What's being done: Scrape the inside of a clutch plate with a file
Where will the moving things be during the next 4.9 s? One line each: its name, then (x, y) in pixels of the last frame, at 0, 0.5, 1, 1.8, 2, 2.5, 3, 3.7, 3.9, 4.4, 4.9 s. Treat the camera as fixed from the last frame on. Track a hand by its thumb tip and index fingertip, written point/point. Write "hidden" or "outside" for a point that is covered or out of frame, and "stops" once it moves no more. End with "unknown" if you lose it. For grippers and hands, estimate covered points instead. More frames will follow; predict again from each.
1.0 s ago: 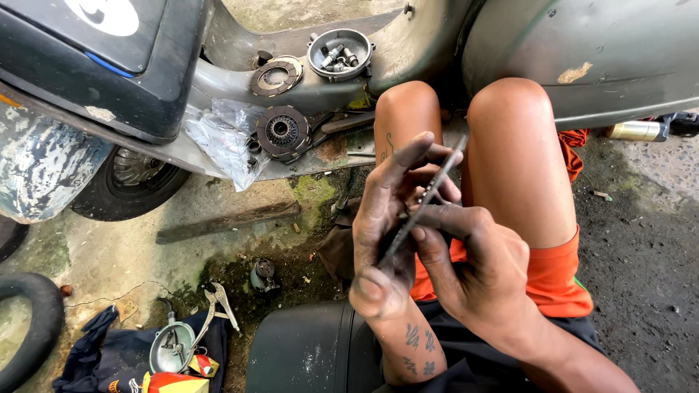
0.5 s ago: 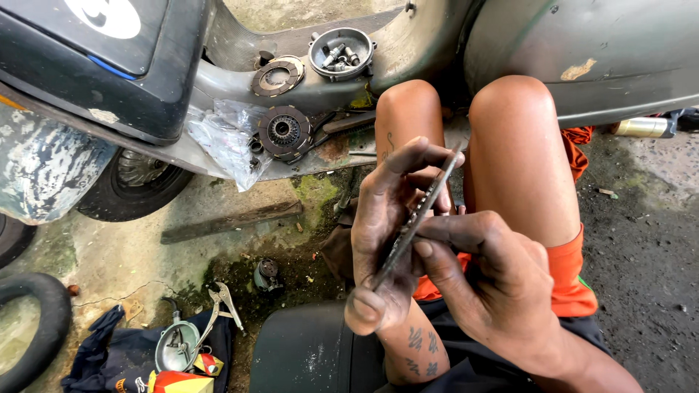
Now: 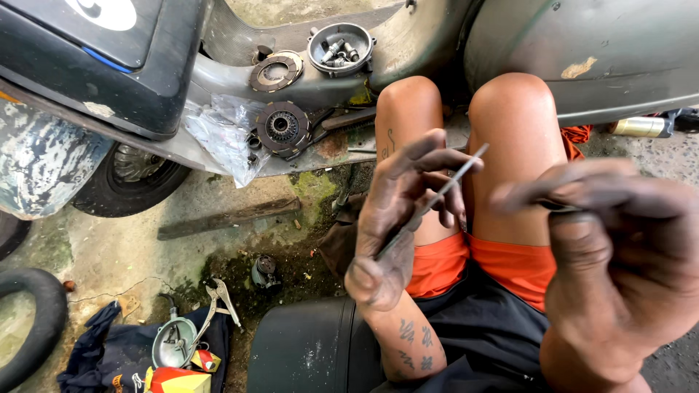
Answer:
thin metal clutch plate: (433, 202) (476, 188) (413, 199) (415, 214) (426, 220) (418, 220) (404, 204) (461, 191) (441, 198) (432, 218) (429, 214)
small metal file: (557, 205) (523, 180) (444, 218) (425, 237) (411, 233) (433, 233) (507, 223) (493, 198) (494, 216) (419, 223) (417, 231)
left hand: (361, 269)/(437, 141) (397, 233)/(468, 134) (333, 264)/(428, 147) (338, 296)/(411, 141) (351, 305)/(415, 149) (337, 304)/(416, 153) (327, 269)/(401, 144) (364, 234)/(466, 141) (346, 239)/(450, 139) (350, 303)/(426, 146) (357, 296)/(414, 140)
right hand: (571, 215)/(578, 204) (535, 184)/(527, 171) (458, 230)/(446, 207) (438, 259)/(439, 229) (427, 250)/(435, 241) (447, 250)/(449, 225) (522, 231)/(540, 220) (512, 201)/(508, 192) (518, 221)/(516, 205) (438, 234)/(446, 229) (435, 248)/(443, 230)

